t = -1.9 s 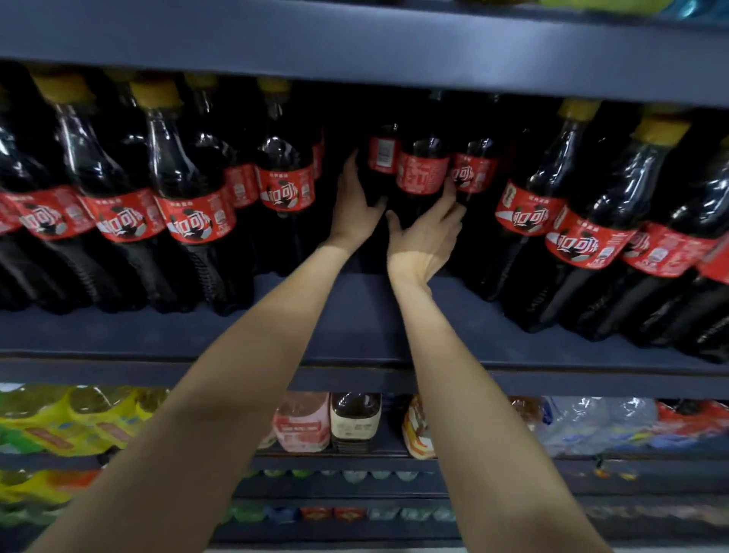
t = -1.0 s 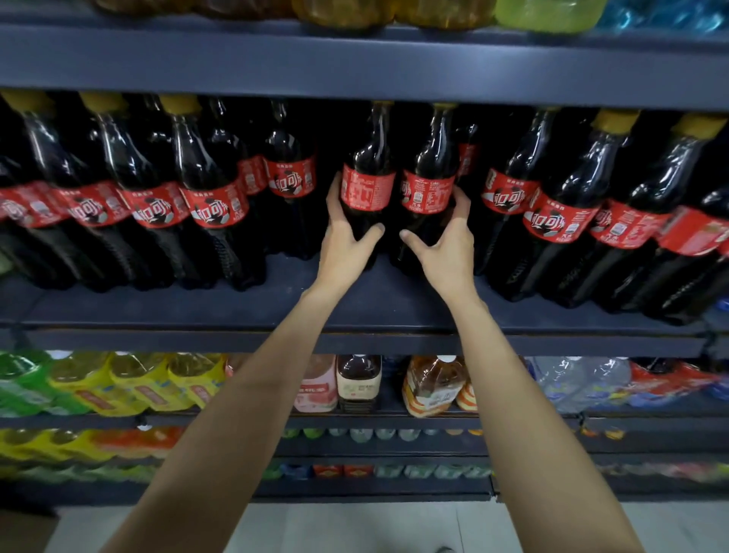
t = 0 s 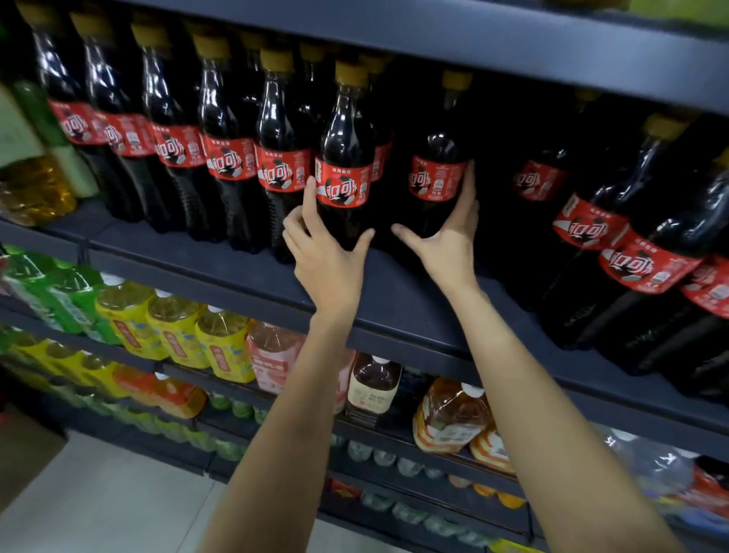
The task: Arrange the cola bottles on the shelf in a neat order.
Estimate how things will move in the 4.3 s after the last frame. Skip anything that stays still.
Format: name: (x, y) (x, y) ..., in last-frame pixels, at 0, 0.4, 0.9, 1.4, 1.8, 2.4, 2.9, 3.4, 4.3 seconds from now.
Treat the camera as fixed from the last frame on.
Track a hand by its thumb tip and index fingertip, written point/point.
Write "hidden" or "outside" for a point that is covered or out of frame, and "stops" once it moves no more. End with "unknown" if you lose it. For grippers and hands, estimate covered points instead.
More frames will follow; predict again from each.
cola bottle with yellow cap: (435, 177) (436, 150) (423, 135) (421, 140) (421, 140) (421, 140) hidden hidden hidden
cola bottle with yellow cap: (589, 225) (589, 225) (589, 225) (589, 225) (589, 225) (525, 214) (440, 155) (424, 151) hidden
cola bottle with yellow cap: (646, 262) (646, 262) (646, 262) (646, 262) (646, 262) (621, 260) (523, 216) (468, 192) (407, 174)
left hand: (371, 228)/(306, 182) (352, 246)/(307, 187) (353, 248)/(308, 184) (409, 238)/(414, 212) (520, 231)/(504, 179) (529, 256)/(494, 191) (437, 193)/(410, 152) (424, 228)/(408, 183) (380, 234)/(375, 190)
right hand: (395, 227)/(467, 168) (407, 193)/(461, 149) (396, 181)/(447, 143) (442, 225)/(469, 186) (594, 294)/(650, 284) (564, 289)/(667, 272) (482, 252)/(555, 217) (438, 231)/(498, 187) (390, 221)/(441, 178)

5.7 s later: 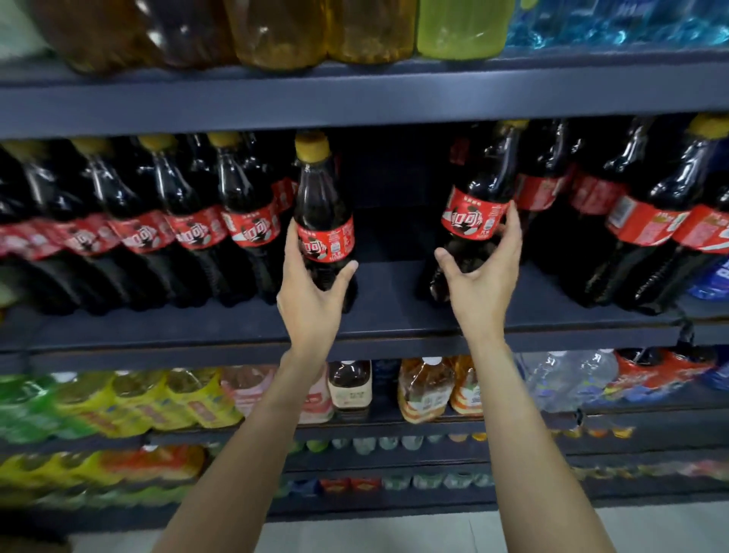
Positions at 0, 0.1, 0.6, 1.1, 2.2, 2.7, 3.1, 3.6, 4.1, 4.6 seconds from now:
cola bottle with yellow cap: (325, 234) (316, 234) (304, 217) stops
cola bottle with yellow cap: (474, 214) (441, 208) (387, 173) (359, 152) (369, 152) (369, 152) (369, 152) hidden hidden hidden
cola bottle with yellow cap: (487, 175) (487, 175) (487, 175) (487, 175) (484, 175) (420, 201) (452, 208) (371, 253) (371, 265) (404, 236)
cola bottle with yellow cap: (538, 189) (538, 189) (538, 189) (538, 189) (531, 190) (516, 200) (519, 201) (374, 168) (366, 171) (381, 170)
left hand: (352, 260)/(288, 221) (344, 254)/(279, 220) (333, 248)/(274, 216) (332, 270)/(281, 226) (492, 210)/(458, 174) (419, 233)/(398, 194) (481, 232)/(424, 189) (401, 276)/(353, 230) (388, 293)/(339, 245) (399, 251)/(392, 239)
right hand: (440, 249)/(510, 205) (411, 244)/(471, 196) (374, 207)/(410, 161) (352, 186)/(381, 146) (514, 224)/(560, 183) (488, 222)/(542, 197) (493, 229)/(543, 183) (354, 198)/(393, 153) (346, 199)/(380, 155) (407, 207)/(403, 188)

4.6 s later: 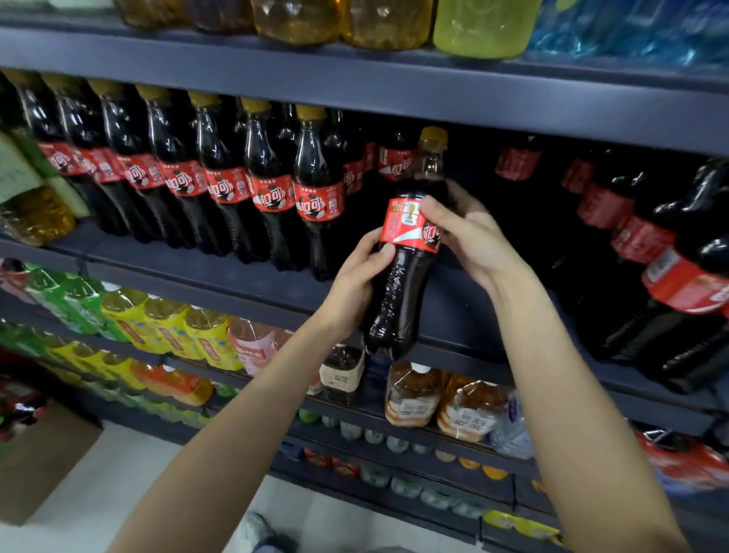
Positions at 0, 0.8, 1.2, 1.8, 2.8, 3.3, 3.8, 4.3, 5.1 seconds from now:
cola bottle with yellow cap: (409, 234) (385, 184) (383, 182) (383, 182) hidden hidden hidden hidden hidden
cola bottle with yellow cap: (517, 163) (517, 163) (517, 163) (506, 175) (370, 208) stops
cola bottle with yellow cap: (687, 282) (687, 282) (687, 282) (687, 282) (687, 282) (687, 282) (687, 282) (687, 282) (671, 280)
left hand: (396, 247)/(400, 235) (323, 217)/(291, 173) (444, 226)/(443, 193) (520, 203)/(484, 177) (369, 246)/(338, 205) (351, 246)/(339, 209) (364, 249)/(334, 216) (368, 269)/(342, 232) (715, 339)/(643, 259)
right hand: (413, 205)/(418, 185) (357, 173)/(408, 124) (462, 240)/(467, 220) (533, 241)/(561, 205) (351, 222)/(401, 175) (353, 220)/(398, 169) (350, 224)/(401, 178) (375, 273)/(393, 218) outside

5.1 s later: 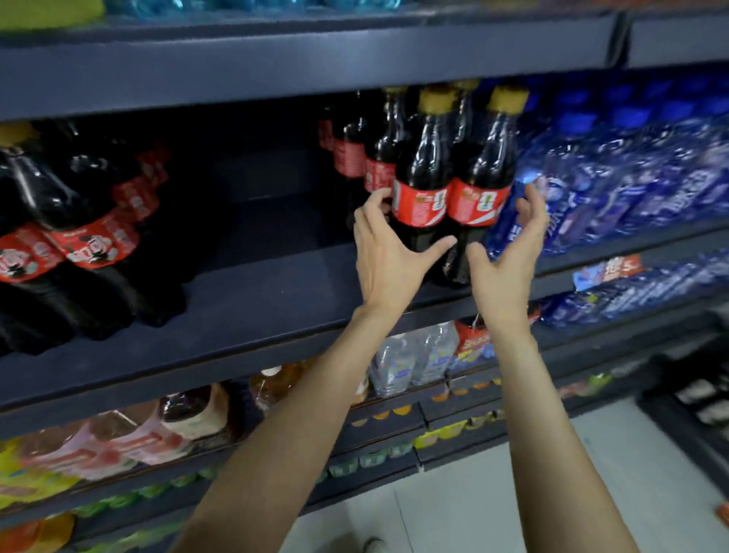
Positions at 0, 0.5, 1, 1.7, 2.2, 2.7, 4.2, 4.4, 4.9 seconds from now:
cola bottle with yellow cap: (419, 203) (285, 222) (221, 213) (211, 199) (191, 176) (189, 166) (188, 174) (188, 174) hidden
cola bottle with yellow cap: (478, 201) (428, 217) (296, 200) (263, 180) (215, 136) (212, 136) hidden hidden hidden
cola bottle with yellow cap: (382, 174) (382, 174) (382, 174) (382, 174) (382, 174) (382, 174) (374, 181) (320, 187) (276, 189)
cola bottle with yellow cap: (350, 157) (350, 157) (350, 157) (350, 157) (350, 157) (350, 157) (323, 172) (259, 203) (201, 217)
left hand: (454, 239)/(390, 194) (313, 250)/(252, 204) (243, 236)/(189, 199) (245, 237)/(172, 207) (230, 224)/(162, 190) (235, 255)/(180, 188) (346, 221)/(295, 151) (298, 243)/(223, 183) (250, 251)/(164, 208)
right hand: (473, 244)/(520, 193) (400, 256)/(448, 207) (272, 228)/(321, 181) (262, 230)/(286, 176) (227, 188)/(234, 145) (224, 193)/(221, 133) (353, 211)/(404, 155) (305, 227)/(354, 152) (268, 233)/(295, 148)

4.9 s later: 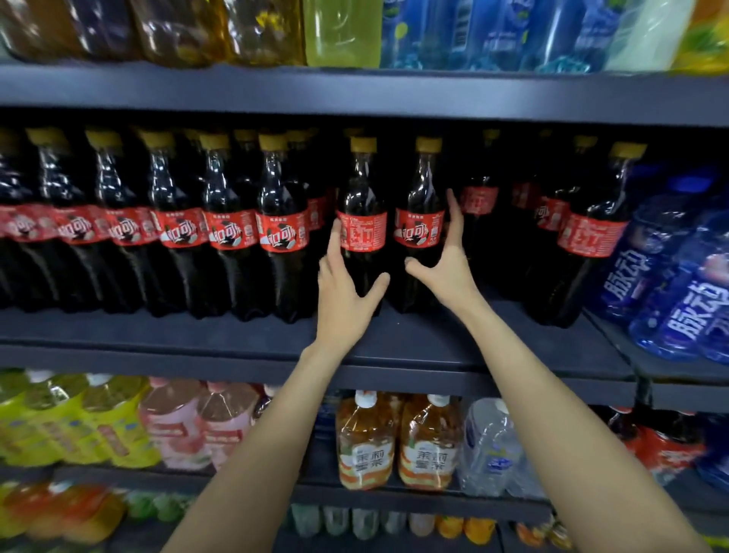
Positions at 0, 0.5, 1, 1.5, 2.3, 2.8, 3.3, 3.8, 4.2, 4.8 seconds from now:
cola bottle with yellow cap: (419, 228) (415, 225) (369, 212) (363, 214) hidden hidden hidden hidden hidden hidden
cola bottle with yellow cap: (362, 230) (364, 232) (341, 234) (334, 232) hidden hidden hidden hidden hidden hidden
cola bottle with yellow cap: (591, 235) (591, 235) (591, 235) (591, 235) (591, 235) (582, 239) (470, 210) (448, 205) (449, 205) (420, 207)
cola bottle with yellow cap: (480, 200) (480, 200) (480, 200) (480, 200) (480, 200) (501, 185) (428, 187) (414, 192) (407, 191) (390, 190)
left hand: (386, 272)/(334, 221) (387, 278)/(336, 231) (359, 304)/(316, 251) (345, 303)/(302, 259) (478, 263)/(457, 232) (476, 244)/(448, 204) (419, 228)/(384, 199) (409, 237)/(378, 200) (404, 231)/(373, 205) (404, 269)/(397, 247)
right hand: (402, 263)/(445, 196) (399, 257)/(441, 201) (344, 246)/(375, 194) (356, 253)/(374, 201) (557, 270)/(606, 245) (544, 275)/(611, 230) (448, 245)/(491, 199) (430, 242)/(461, 195) (432, 242)/(463, 196) (408, 244)/(431, 208)

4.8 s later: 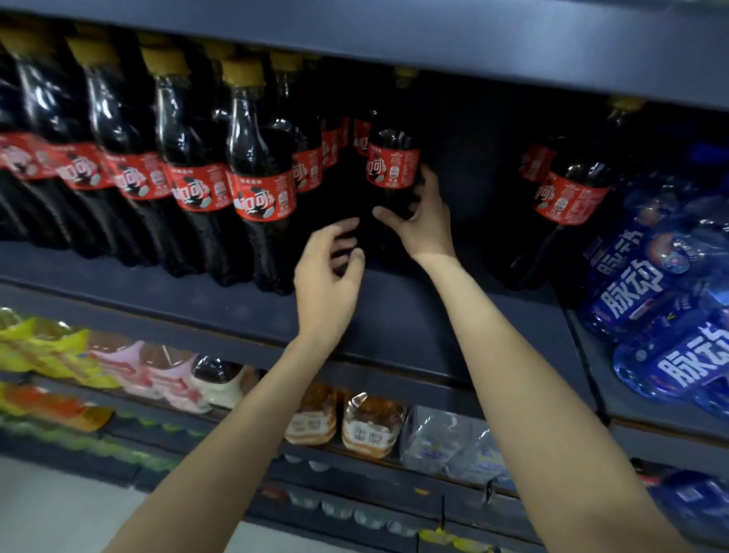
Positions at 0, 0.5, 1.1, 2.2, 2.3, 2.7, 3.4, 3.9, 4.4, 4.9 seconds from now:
cola bottle with yellow cap: (392, 166) (361, 154) (355, 155) hidden hidden hidden hidden hidden hidden hidden
cola bottle with yellow cap: (568, 198) (568, 198) (568, 199) (348, 178) (347, 179) (346, 176) (346, 176) hidden hidden hidden
cola bottle with yellow cap: (538, 163) (538, 163) (538, 163) (538, 163) (538, 163) (544, 165) (398, 210) (313, 205) (331, 206) (328, 204)
left hand: (353, 245)/(350, 216) (293, 238)/(247, 183) (283, 249)/(242, 185) (285, 248)/(237, 189) (299, 239)/(272, 186) (443, 250)/(428, 211) (401, 250)/(368, 186) (276, 233)/(238, 168) (348, 262)/(280, 169) (353, 252)/(286, 167)
right hand: (374, 210)/(414, 166) (347, 196)/(383, 163) (520, 230)/(625, 218) (332, 224)/(376, 177) (331, 230)/(376, 179) (504, 206)/(577, 173) (376, 272)/(413, 202) (310, 260)/(361, 178) (372, 170)/(377, 186) (394, 148)/(399, 159)

